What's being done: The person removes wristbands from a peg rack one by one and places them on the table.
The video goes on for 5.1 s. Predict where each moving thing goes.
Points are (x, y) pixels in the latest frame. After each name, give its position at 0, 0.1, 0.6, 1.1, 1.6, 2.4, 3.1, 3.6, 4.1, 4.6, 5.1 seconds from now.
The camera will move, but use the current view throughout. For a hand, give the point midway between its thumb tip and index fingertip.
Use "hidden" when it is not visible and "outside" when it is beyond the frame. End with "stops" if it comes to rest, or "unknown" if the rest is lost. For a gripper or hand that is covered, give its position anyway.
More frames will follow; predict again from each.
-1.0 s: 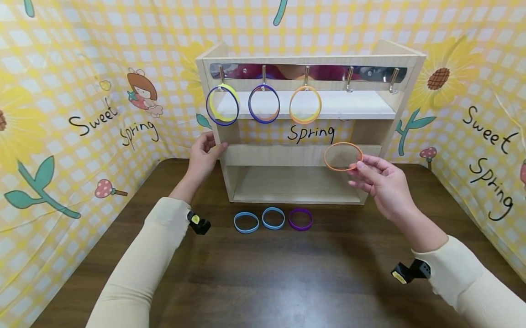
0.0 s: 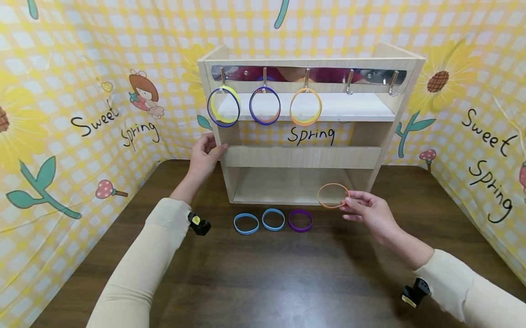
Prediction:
orange wristband: (333, 196) (333, 198) (333, 207) (332, 214) (330, 220) stops
right hand: (335, 196) (335, 198) (336, 205) (335, 213) (331, 217) (330, 221) (331, 220) (330, 200) (322, 173) (314, 149) (307, 129)

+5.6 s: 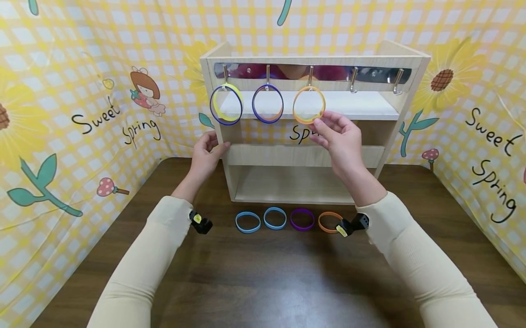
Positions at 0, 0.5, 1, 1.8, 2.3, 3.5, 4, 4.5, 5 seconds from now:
orange wristband: (310, 106) (309, 105) (313, 96) (328, 117) (337, 145) (361, 190) (363, 205) (365, 214) (363, 221)
right hand: (307, 117) (307, 114) (314, 106) (331, 120) (340, 146) (361, 189) (364, 204) (364, 213) (361, 219)

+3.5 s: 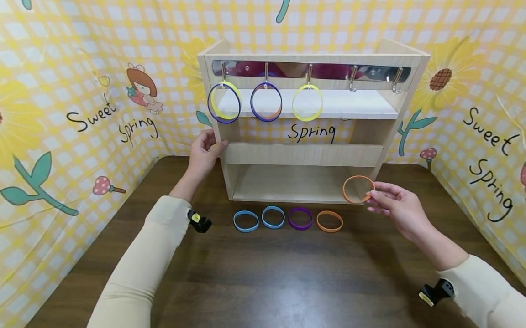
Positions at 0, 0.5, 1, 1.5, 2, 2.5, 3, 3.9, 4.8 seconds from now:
orange wristband: (359, 190) (362, 204) (363, 213) (361, 220) stops
right hand: (360, 188) (363, 203) (363, 213) (359, 218) (357, 221) (358, 222) (359, 220) (342, 182) (319, 136)

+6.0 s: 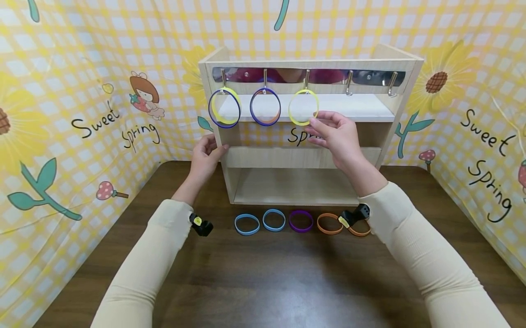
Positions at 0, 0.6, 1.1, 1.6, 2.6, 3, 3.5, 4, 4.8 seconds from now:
yellow wristband: (303, 108) (305, 107) (310, 99) (318, 113) (272, 188) (259, 210) (250, 231) (245, 241) (245, 248)
right hand: (302, 118) (305, 115) (312, 108) (322, 123) (276, 187) (263, 207) (254, 227) (249, 237) (246, 244)

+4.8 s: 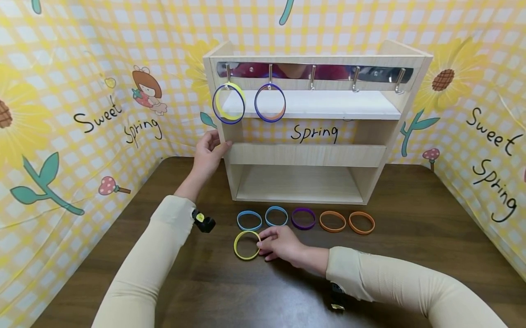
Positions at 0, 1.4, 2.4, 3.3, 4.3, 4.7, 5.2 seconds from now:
dark blue wristband: (270, 103) (270, 103) (270, 103) (270, 103) (269, 102) (268, 101) (267, 125)
right hand: (249, 241) (252, 233) (270, 155) (272, 118) (272, 111) (272, 110) (273, 131)

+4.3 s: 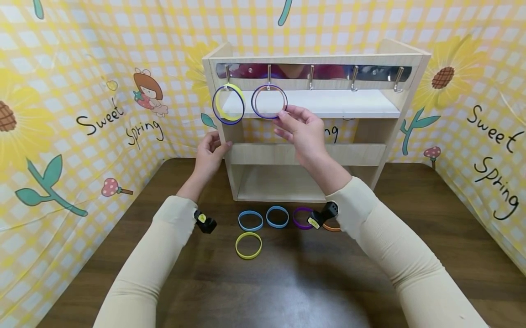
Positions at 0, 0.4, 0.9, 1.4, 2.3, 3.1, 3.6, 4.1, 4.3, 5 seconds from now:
dark blue wristband: (269, 102) (267, 101) (266, 126) (271, 161) (278, 208) (278, 233) (277, 240) stops
right hand: (272, 111) (272, 110) (273, 131) (277, 163) (281, 205) (283, 228) (281, 234) stops

